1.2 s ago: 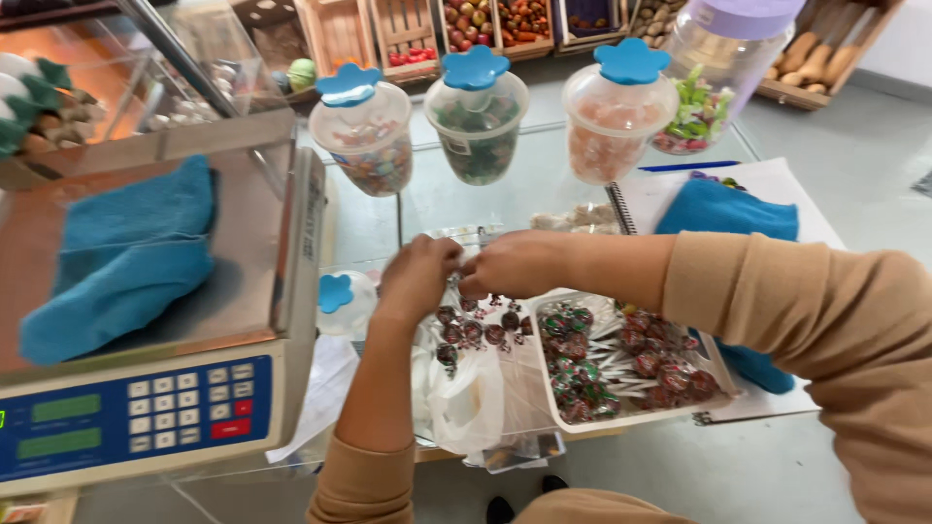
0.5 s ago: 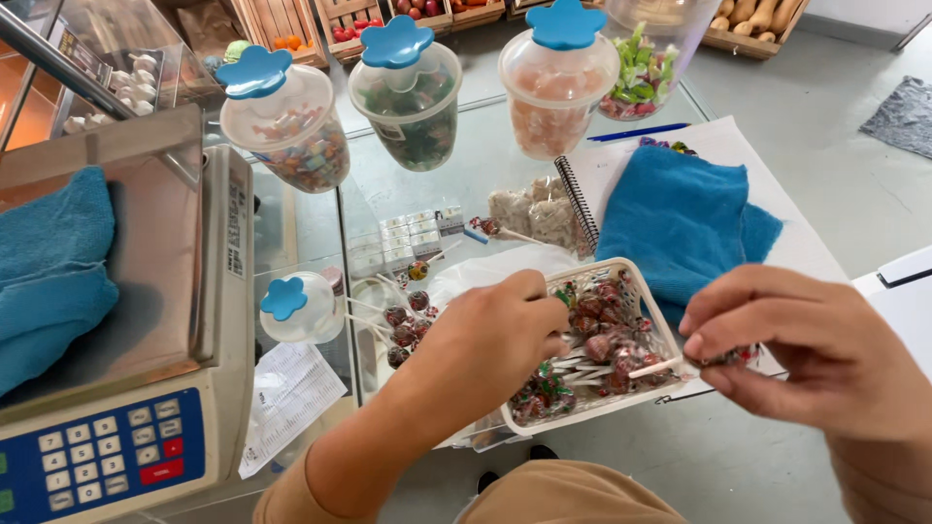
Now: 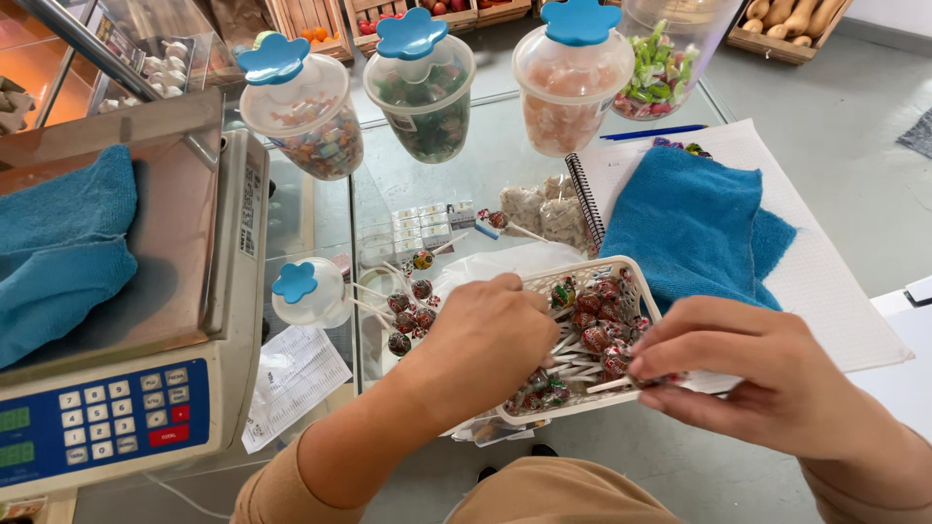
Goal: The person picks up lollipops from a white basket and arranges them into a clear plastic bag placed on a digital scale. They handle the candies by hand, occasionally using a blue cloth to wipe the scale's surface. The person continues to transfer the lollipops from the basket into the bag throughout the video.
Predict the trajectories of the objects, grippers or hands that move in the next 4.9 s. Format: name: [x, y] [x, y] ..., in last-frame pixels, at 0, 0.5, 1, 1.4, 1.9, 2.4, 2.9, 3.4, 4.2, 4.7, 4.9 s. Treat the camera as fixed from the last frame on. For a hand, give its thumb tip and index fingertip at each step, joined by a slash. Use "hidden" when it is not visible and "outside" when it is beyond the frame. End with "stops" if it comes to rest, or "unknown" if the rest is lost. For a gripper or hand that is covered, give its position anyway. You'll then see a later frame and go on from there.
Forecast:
red-wrapped lollipop: [644, 377] [572, 391] hidden hidden hidden hidden hidden hidden hidden hidden hidden
yellow and green lollipop: [422, 259] [422, 259] [422, 259] [422, 264] [527, 275] [600, 359] [581, 352] stops
dark brown lollipop: [422, 290] [422, 290] [422, 290] [422, 302] [421, 317] [463, 331] [558, 330] [590, 329] hidden hidden hidden
red-wrapped lollipop: [498, 220] [498, 220] [498, 220] [498, 220] [498, 220] [498, 220] [498, 220] [498, 220] [496, 220] [534, 248] [564, 294]
dark brown lollipop: [398, 303] [398, 303] [398, 303] [398, 303] [398, 303] [398, 303] [398, 303] [398, 303] [398, 303] [415, 289] [421, 286]
left hand: [541, 351]/[529, 353] [467, 323]/[490, 303] [391, 330]/[399, 302] [410, 313]/[422, 304] [422, 333]/[432, 305] [462, 329]/[480, 313] [561, 332]/[578, 319] [578, 338]/[588, 338] [389, 282]/[392, 258] [432, 294]/[439, 274] [439, 298]/[443, 282]
right hand: [647, 395]/[637, 372] [567, 401]/[561, 392] [574, 391]/[549, 380] [439, 259]/[414, 254] [500, 301]/[495, 288] [610, 390]/[611, 378] [590, 372]/[587, 368] [647, 362]/[631, 327] [512, 229]/[498, 213] [519, 270]/[511, 257] [554, 312]/[534, 293]

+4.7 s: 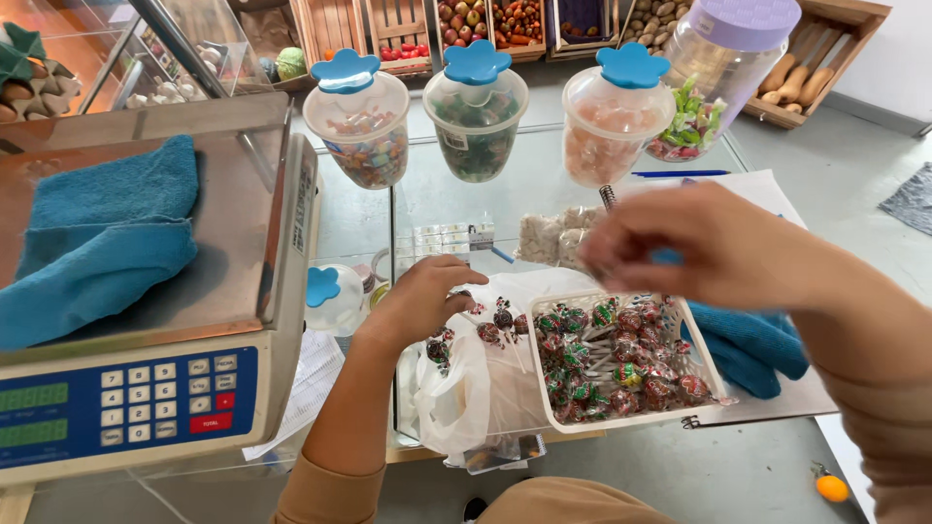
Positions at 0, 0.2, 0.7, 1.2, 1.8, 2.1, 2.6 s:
red-wrapped lollipop: [597, 265] [619, 312] [589, 331] hidden hidden hidden hidden
dark brown lollipop: [460, 298] [464, 297] [447, 252] [614, 346] hidden hidden hidden
dark red lollipop: [451, 304] [451, 304] [451, 304] [451, 304] [451, 304] [432, 307] [582, 237]
left hand: [477, 305]/[484, 286] [481, 310]/[486, 295] [462, 254]/[468, 241] [618, 353]/[615, 350] [413, 330]/[424, 306] [431, 313]/[439, 300] [432, 309]/[436, 309]
right hand: [598, 282]/[590, 269] [623, 326]/[603, 306] [594, 355]/[589, 333] [678, 323]/[659, 290] [507, 295]/[504, 287] [489, 347]/[468, 331] [584, 286]/[583, 282]

